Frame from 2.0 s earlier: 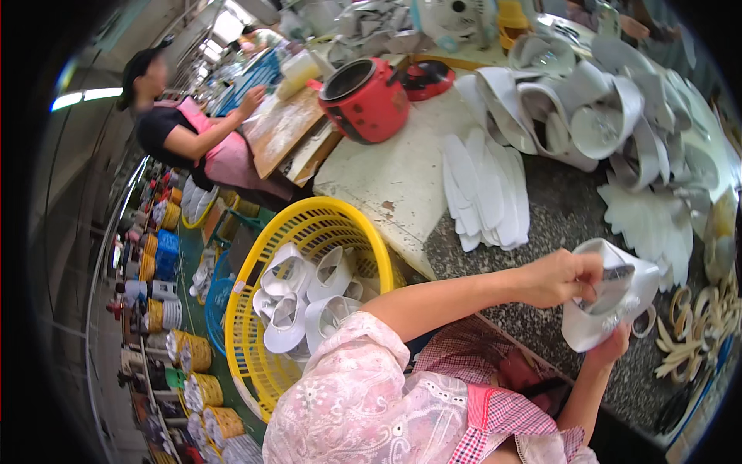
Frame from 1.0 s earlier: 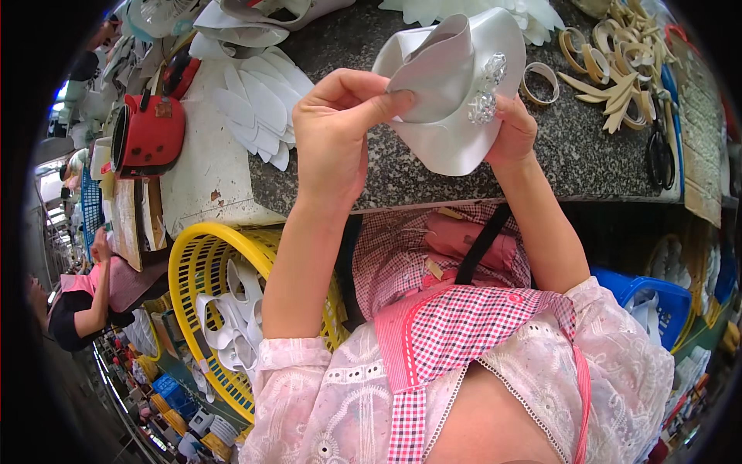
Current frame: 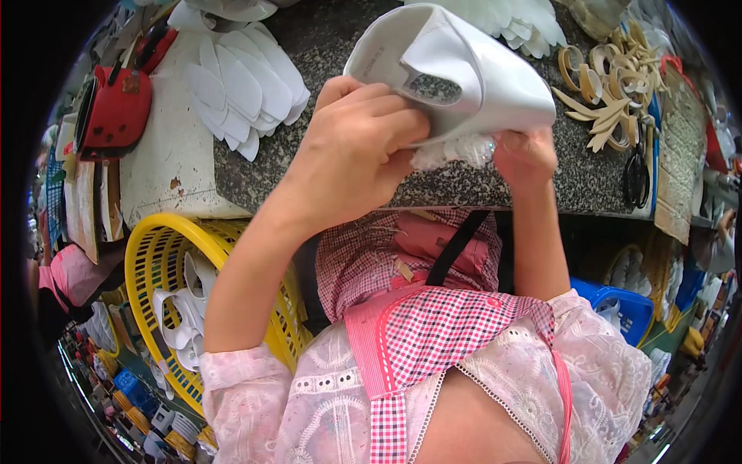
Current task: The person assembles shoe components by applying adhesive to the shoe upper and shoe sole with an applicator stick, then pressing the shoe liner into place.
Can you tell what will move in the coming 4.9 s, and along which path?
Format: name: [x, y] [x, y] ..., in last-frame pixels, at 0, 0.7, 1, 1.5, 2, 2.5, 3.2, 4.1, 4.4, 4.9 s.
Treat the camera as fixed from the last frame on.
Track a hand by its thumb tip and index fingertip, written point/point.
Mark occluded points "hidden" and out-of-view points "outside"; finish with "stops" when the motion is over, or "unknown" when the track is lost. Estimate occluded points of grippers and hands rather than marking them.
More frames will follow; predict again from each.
white satin shoe upper with rhinestones: [452, 79] [450, 92] [447, 100] [443, 99] [440, 99] [449, 89] [455, 101] [456, 92] [469, 92] [407, 66]
left hand: [409, 151]/[419, 130] [441, 142]/[435, 110] [424, 144]/[420, 123] [433, 149]/[441, 118] [413, 148]/[415, 138] [439, 151]/[435, 128] [474, 78]/[465, 85] [439, 119]/[431, 106] [445, 106]/[446, 91] [383, 146]/[402, 140]
right hand: [497, 127]/[488, 90] [462, 116]/[469, 94] [473, 138]/[464, 102] [484, 120]/[476, 86] [495, 107]/[472, 86] [529, 88]/[498, 68] [496, 116]/[477, 75] [501, 109]/[483, 73] [496, 127]/[495, 95] [449, 154]/[426, 129]

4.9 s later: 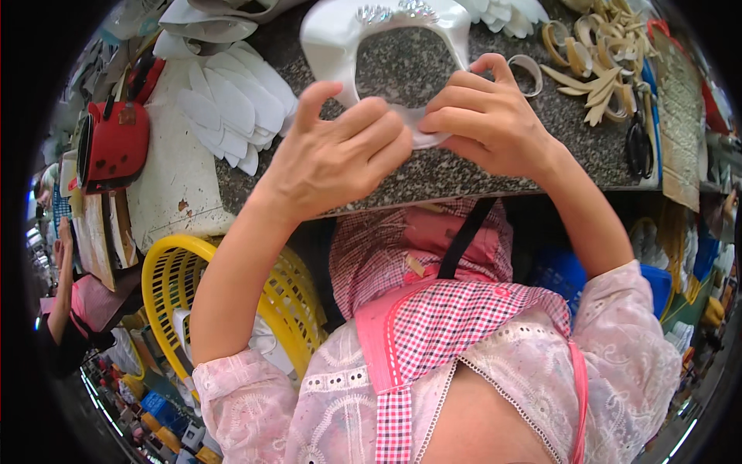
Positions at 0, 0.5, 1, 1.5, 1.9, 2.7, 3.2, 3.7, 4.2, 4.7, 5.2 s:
white satin shoe upper with rhinestones: [392, 64] [397, 114] [403, 106] [414, 96] [414, 98] [431, 99] [413, 109] [401, 107] [401, 108] [398, 102] [396, 95]
left hand: [379, 145]/[395, 137] [369, 187]/[394, 152] [407, 147]/[407, 123] [417, 141]/[415, 134] [419, 139]/[417, 134] [430, 137]/[423, 133] [395, 161]/[406, 144] [394, 178]/[393, 135] [384, 172]/[392, 137] [379, 169]/[387, 131] [391, 152]/[390, 117]
right hand: [446, 146]/[419, 123] [451, 178]/[419, 152] [447, 181]/[428, 152] [450, 175]/[430, 150] [451, 174]/[427, 147] [458, 176]/[435, 152] [448, 175]/[428, 146] [443, 174]/[422, 142] [435, 179]/[413, 146] [427, 177]/[408, 146] [430, 162]/[408, 136]

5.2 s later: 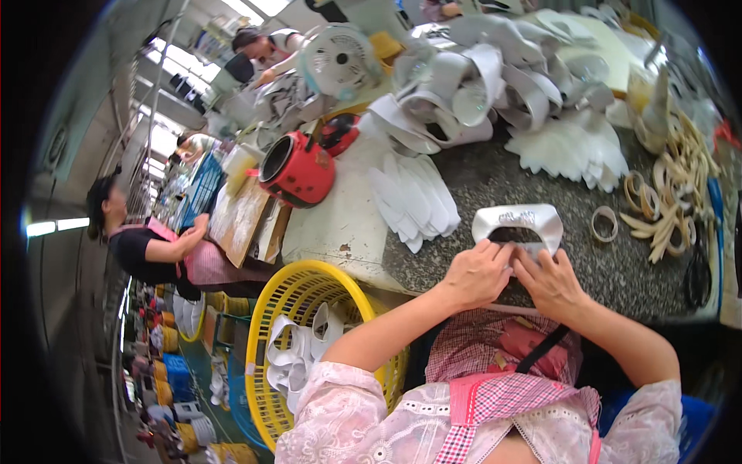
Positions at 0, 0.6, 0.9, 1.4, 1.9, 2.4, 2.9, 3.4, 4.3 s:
left hand: [507, 271]/[511, 246] [511, 252]/[509, 247] [523, 253]/[517, 243] [514, 253]/[513, 243] [497, 291]/[506, 253] [497, 287]/[514, 256] [499, 286]/[512, 257] [495, 288]/[512, 260] [522, 280]/[524, 260]
right hand: [530, 284]/[520, 262] [532, 287]/[517, 262] [534, 287]/[520, 266] [531, 289]/[522, 267] [540, 288]/[525, 259] [540, 295]/[535, 272] [544, 305]/[532, 273] [540, 298]/[531, 276] [552, 292]/[540, 270]

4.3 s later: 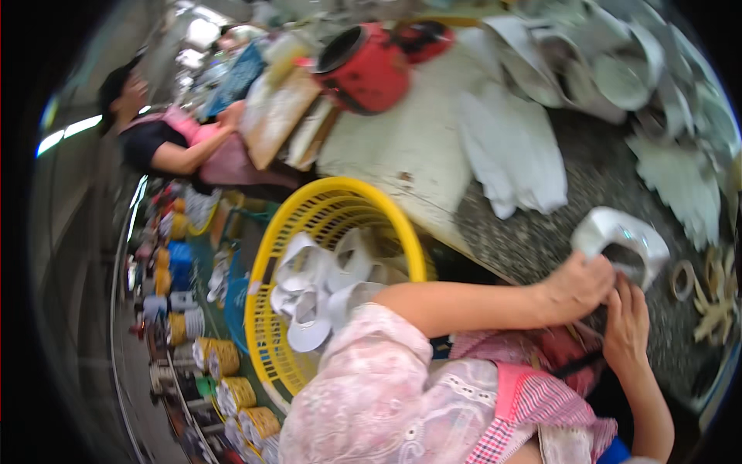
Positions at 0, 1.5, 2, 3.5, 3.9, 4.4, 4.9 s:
white satin shoe upper with rhinestones: [620, 247] [626, 259] [636, 290] [588, 207] [596, 220] stops
left hand: [597, 291]/[606, 271] [597, 284]/[599, 271] [613, 298]/[617, 290] [560, 255]/[576, 239] [560, 265]/[574, 249] [561, 272]/[576, 264] [570, 267]/[570, 258]
right hand: [614, 314]/[615, 288] [627, 296]/[632, 284] [696, 265]/[675, 251] [589, 270]/[593, 256] [618, 267]/[613, 251] [608, 286]/[608, 265] [603, 274]/[609, 259]

